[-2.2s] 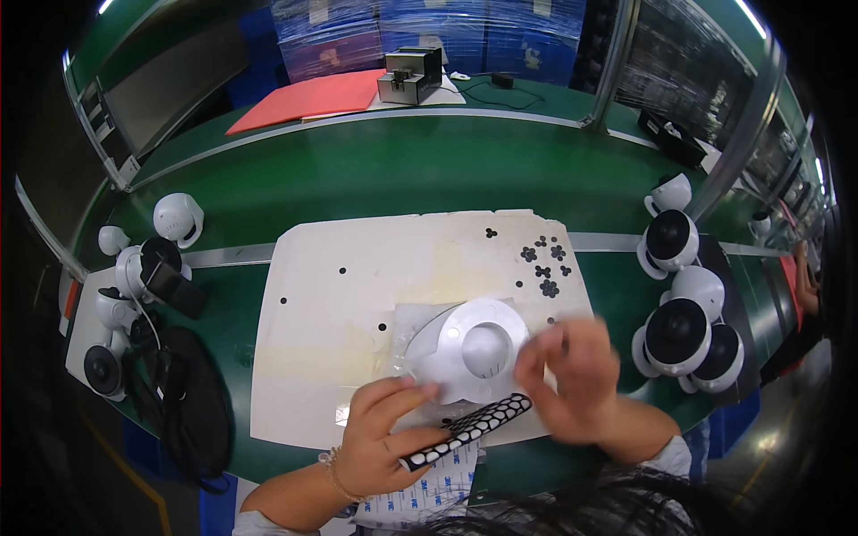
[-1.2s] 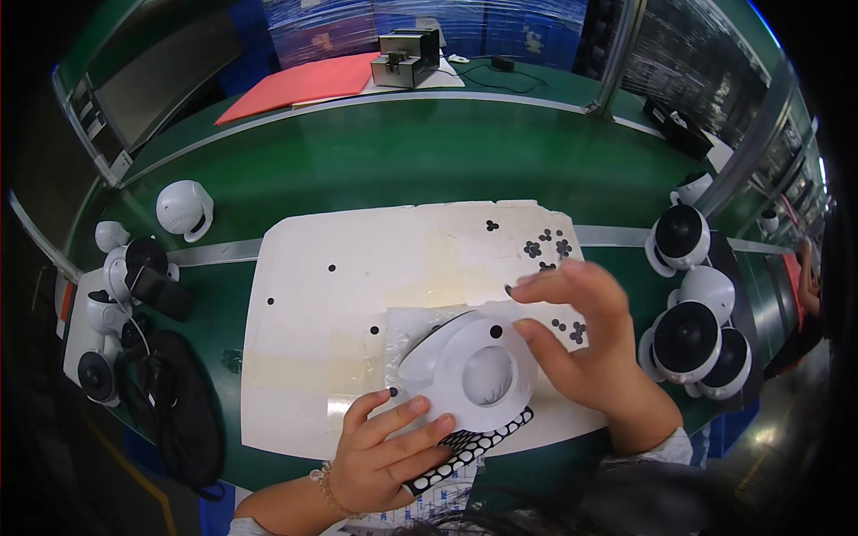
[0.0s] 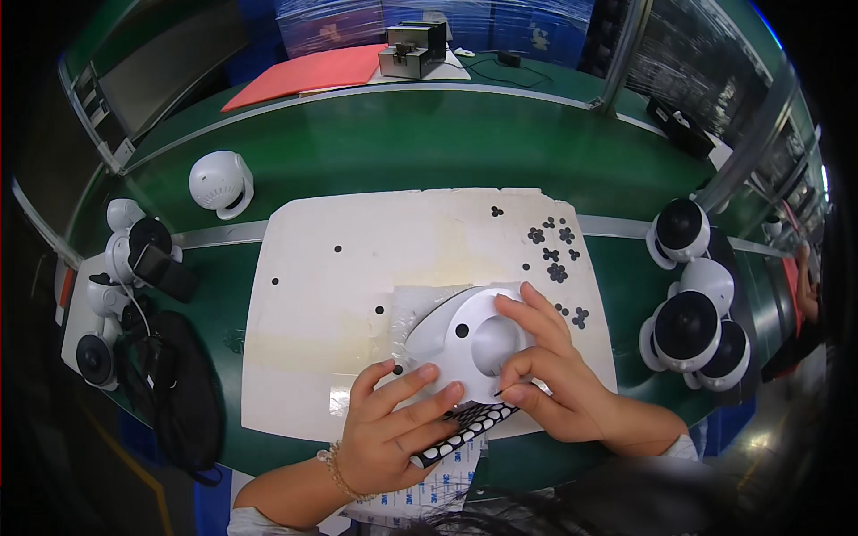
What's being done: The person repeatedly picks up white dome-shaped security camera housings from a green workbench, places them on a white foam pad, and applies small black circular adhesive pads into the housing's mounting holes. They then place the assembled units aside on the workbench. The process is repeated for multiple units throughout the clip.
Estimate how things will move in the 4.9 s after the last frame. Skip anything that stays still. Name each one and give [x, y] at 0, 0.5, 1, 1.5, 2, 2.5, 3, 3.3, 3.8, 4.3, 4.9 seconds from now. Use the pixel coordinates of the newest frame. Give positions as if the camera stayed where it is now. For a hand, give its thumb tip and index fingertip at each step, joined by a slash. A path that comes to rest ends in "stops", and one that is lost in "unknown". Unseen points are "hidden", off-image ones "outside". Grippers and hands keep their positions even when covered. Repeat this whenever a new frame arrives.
white dome camera housing: [472, 343] [475, 344] [476, 345] [475, 346] [481, 344] [482, 343] [519, 335] [550, 158] [557, 152] stops
white dome camera housing: [220, 182] [220, 182] [220, 182] [220, 182] [220, 182] [220, 182] [220, 182] [220, 182] [220, 182] [431, 178] [470, 345]
curled sheet of black adhesive pads: [465, 429] [466, 428] [466, 428] [463, 429] [475, 419] [474, 420] [476, 425] [481, 429] [490, 435] [491, 440] [450, 411]
left hand: [440, 439]/[449, 430] [446, 438]/[450, 428] [449, 437]/[452, 426] [456, 437]/[452, 425] [445, 439]/[445, 426] [441, 440]/[444, 426] [441, 443]/[441, 431] [427, 447]/[452, 437] [431, 461]/[465, 438] [438, 466]/[478, 441] [419, 429]/[423, 409]
right hand: [505, 395]/[508, 392] [502, 395]/[506, 388] [506, 402]/[503, 390] [492, 432]/[490, 417] [543, 364]/[544, 356] [537, 372]/[541, 358] [542, 326]/[524, 321] [550, 204]/[549, 192] [387, 229]/[388, 203] [469, 159]/[471, 152] [521, 412]/[552, 345]

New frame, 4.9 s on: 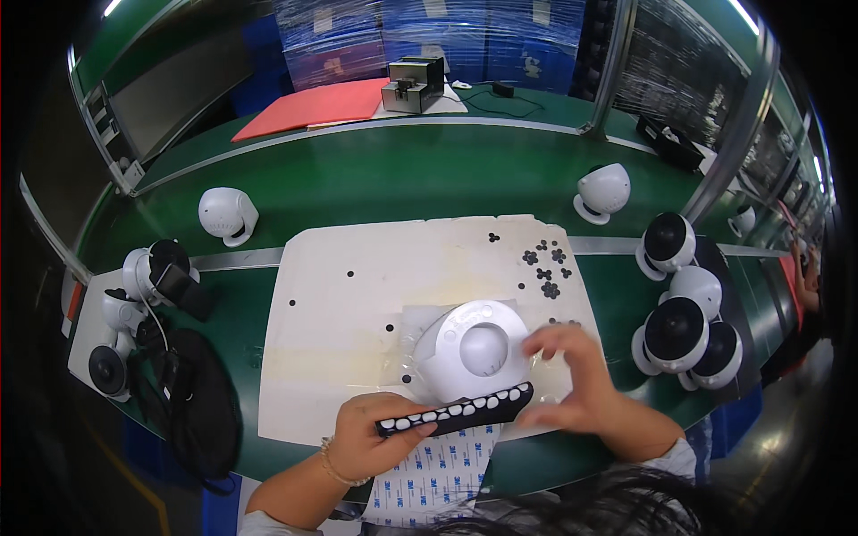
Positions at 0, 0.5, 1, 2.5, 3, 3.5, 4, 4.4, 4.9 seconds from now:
white dome camera housing: [471, 351] [471, 351] [471, 351] [474, 358] [463, 362] [457, 363] [473, 353] stops
curled sheet of black adhesive pads: [456, 411] [446, 413] [450, 409] [481, 427] [475, 432] [473, 432] [470, 428] stops
left hand: [429, 428]/[432, 410] [423, 427]/[408, 411] [425, 424]/[406, 408] [432, 442]/[454, 436] [429, 446]/[453, 434] [441, 450]/[454, 432] [434, 435]/[455, 427] [436, 434]/[451, 429] [450, 438]/[450, 426]
right hand: [519, 407]/[541, 344] [511, 407]/[507, 398] [532, 400]/[522, 381] [511, 325]/[507, 263] [487, 351]/[478, 301] [480, 354]/[464, 316] [507, 396]/[508, 386] [503, 401]/[501, 397] unknown

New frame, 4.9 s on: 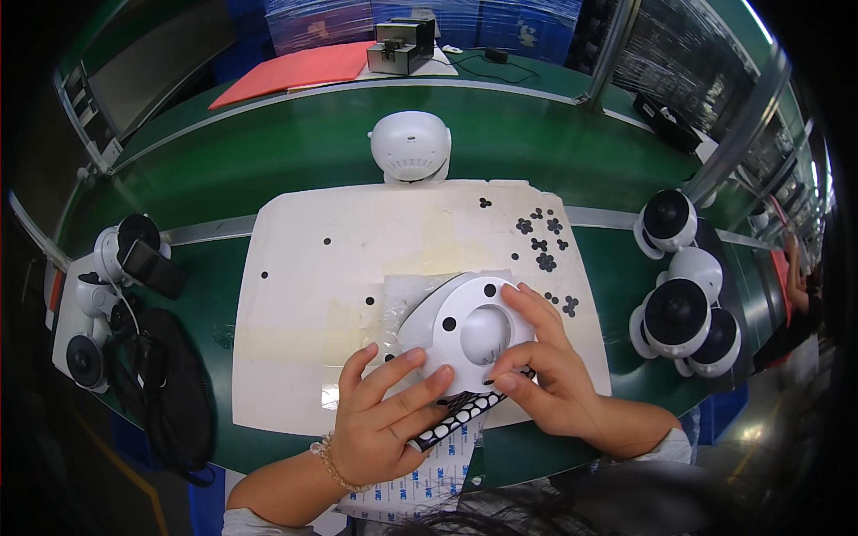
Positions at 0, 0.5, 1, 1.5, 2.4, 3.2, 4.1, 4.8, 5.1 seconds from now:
white dome camera housing: [464, 331] [466, 332] [471, 331] [473, 331] [473, 332] [440, 135] [619, 145] stops
white dome camera housing: [410, 147] [410, 147] [410, 147] [410, 147] [410, 147] [410, 147] [466, 337] stops
curled sheet of black adhesive pads: [463, 413] [461, 414] [457, 414] [474, 404] [472, 402] [484, 425] [472, 412] [434, 423] [462, 404]
left hand: [437, 426]/[437, 414] [435, 426]/[438, 415] [439, 427]/[437, 415] [435, 427]/[433, 415] [433, 425]/[431, 413] [428, 451]/[449, 435] [430, 435]/[439, 412] [426, 428]/[425, 412] [422, 427]/[426, 409]

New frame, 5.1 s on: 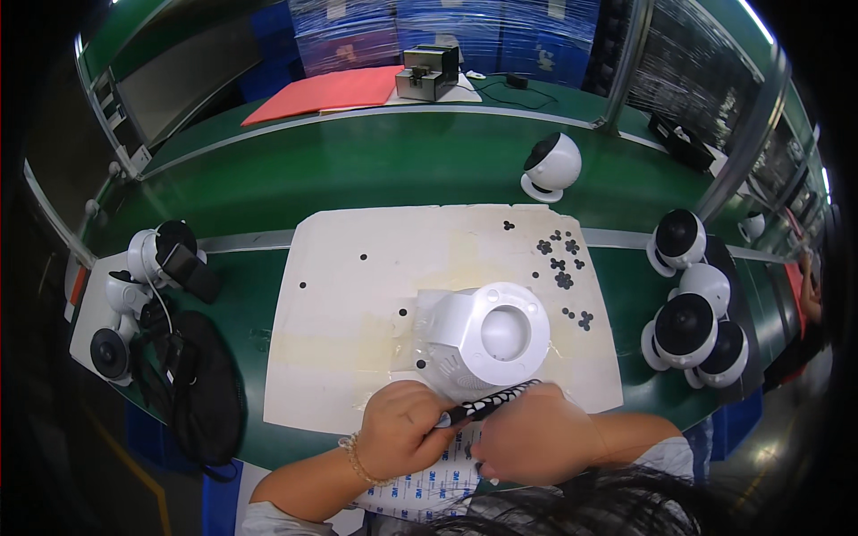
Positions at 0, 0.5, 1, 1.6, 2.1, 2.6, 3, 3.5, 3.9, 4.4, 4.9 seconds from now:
white dome camera housing: [488, 336] [491, 335] [493, 341] [495, 340] [495, 339] [484, 336] [477, 335] [471, 335] [478, 336] [489, 334] [490, 333]
curled sheet of black adhesive pads: [485, 403] [488, 407] [477, 422] [493, 415] [495, 415] [494, 416] [485, 414] [481, 415] [484, 413] [495, 409] [495, 410]
left hand: [448, 425]/[453, 407] [445, 424]/[457, 404] [441, 435]/[455, 420] [438, 435]/[452, 425] [441, 436]/[450, 424] [448, 438]/[456, 424] [447, 431]/[450, 419] [450, 425]/[448, 417] [462, 427]/[449, 416] [465, 422]/[440, 418] [466, 425]/[432, 422]
right hand: [494, 454]/[481, 457] [518, 434]/[517, 416] [551, 325]/[569, 247] [548, 327]/[562, 262] [553, 321]/[558, 275] [510, 323]/[507, 270] [523, 348]/[510, 321] [499, 383]/[499, 380] [494, 423]/[500, 378] [501, 438]/[492, 439] [505, 435]/[502, 438]

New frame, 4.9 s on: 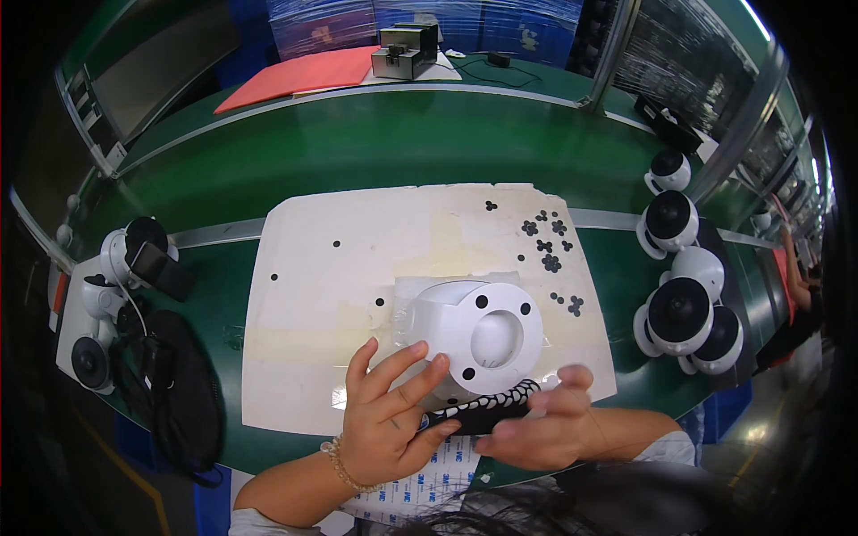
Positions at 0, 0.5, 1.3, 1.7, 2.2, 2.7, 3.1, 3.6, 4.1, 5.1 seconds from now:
white dome camera housing: [476, 336] [517, 321] [524, 316] [500, 319] [560, 144] [689, 175] stops
white dome camera housing: [677, 316] [677, 316] [677, 316] [677, 316] [677, 316] [681, 321] [592, 353] [478, 330] stops
curled sheet of black adhesive pads: [483, 409] [478, 413] [478, 411] [484, 405] [499, 423] [499, 421] [491, 442] [462, 402] [460, 409] [440, 422]
left hand: [452, 425]/[415, 422] [450, 425]/[414, 422] [449, 423]/[410, 427] [451, 421]/[420, 421] [447, 451]/[482, 417] [450, 436]/[478, 422] [435, 458]/[469, 449] [434, 418]/[415, 404] [436, 429]/[413, 413] [445, 430]/[427, 421]
right hand: [494, 436]/[491, 440] [524, 377]/[522, 370] [523, 385]/[522, 372] [520, 353]/[505, 324] [543, 186]/[540, 174] [628, 366]/[649, 338] [640, 345]/[638, 312] [509, 378]/[521, 329] [501, 410]/[498, 381] [480, 452]/[459, 450]

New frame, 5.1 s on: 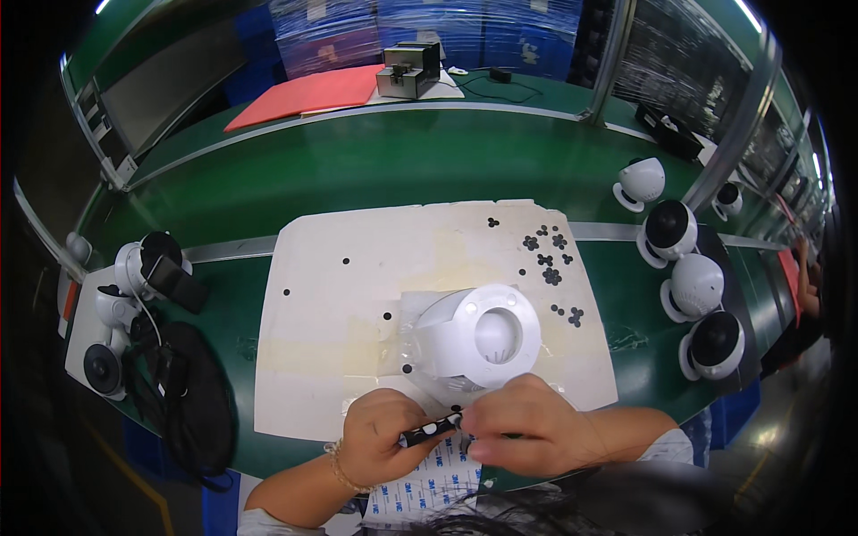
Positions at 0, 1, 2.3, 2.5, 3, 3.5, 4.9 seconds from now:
curled sheet of black adhesive pads: [442, 426] [481, 414] [476, 419] [477, 418] [473, 418] [468, 420] hidden
left hand: [448, 435]/[431, 426] [437, 432]/[446, 428] stops
right hand: [479, 454]/[458, 450] [523, 313]/[522, 265] [494, 345]/[483, 316] [507, 380]/[504, 361] [498, 385]/[498, 380] [487, 430]/[485, 408] [534, 376]/[535, 359]

